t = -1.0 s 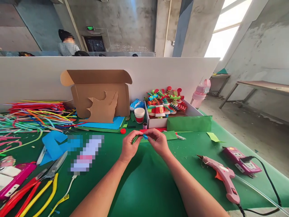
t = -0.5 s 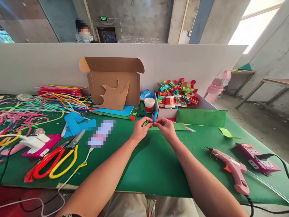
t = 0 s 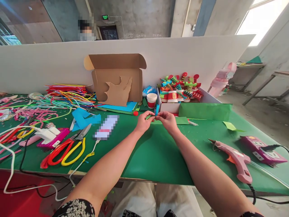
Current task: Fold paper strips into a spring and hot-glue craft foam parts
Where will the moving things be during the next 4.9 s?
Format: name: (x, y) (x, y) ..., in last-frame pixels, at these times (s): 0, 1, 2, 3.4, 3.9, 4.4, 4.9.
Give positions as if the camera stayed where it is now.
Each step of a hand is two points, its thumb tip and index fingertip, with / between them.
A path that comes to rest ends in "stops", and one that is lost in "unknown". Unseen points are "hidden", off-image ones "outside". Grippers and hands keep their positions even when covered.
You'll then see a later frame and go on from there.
right hand: (154, 116)/(156, 116) (154, 118)/(155, 108) (153, 117)/(156, 116) (156, 116)/(158, 117) (154, 116)/(156, 118) (154, 117)/(155, 121) (154, 116)/(157, 118)

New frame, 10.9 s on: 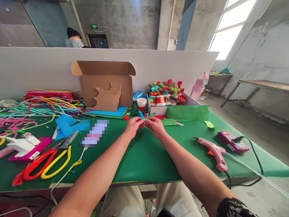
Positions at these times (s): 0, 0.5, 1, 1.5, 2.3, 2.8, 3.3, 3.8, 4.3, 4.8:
right hand: (143, 119)/(148, 121) (143, 120)/(147, 121) (144, 118)/(146, 120) (144, 118)/(146, 120) (151, 113)/(153, 116) (145, 118)/(148, 120) (146, 118)/(147, 120) (144, 119)/(145, 118) (143, 119)/(145, 120) (145, 117)/(147, 118)

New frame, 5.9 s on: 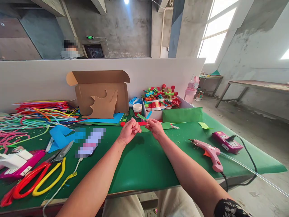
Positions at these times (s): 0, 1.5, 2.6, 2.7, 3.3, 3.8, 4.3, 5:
blue and green folded paper strip spring: (146, 119) (141, 123) (141, 125) stops
left hand: (134, 115)/(133, 127) (143, 124)/(140, 126) stops
right hand: (145, 119)/(147, 121) (140, 124)/(142, 125) (139, 126)/(143, 126) (140, 124)/(143, 125) (141, 124)/(144, 125) (141, 124)/(143, 124) (141, 124)/(142, 125) (139, 125)/(141, 125)

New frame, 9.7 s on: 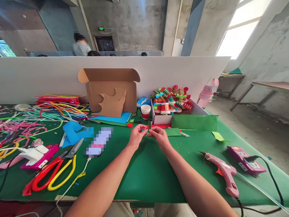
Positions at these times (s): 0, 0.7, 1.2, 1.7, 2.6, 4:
blue and green folded paper strip spring: (149, 130) (151, 124) (149, 126) (149, 128) stops
right hand: (148, 129)/(150, 130) (152, 123)/(153, 126) (149, 128)/(152, 130) (149, 128)/(152, 131) (152, 126)/(152, 129) (150, 128)/(149, 128)

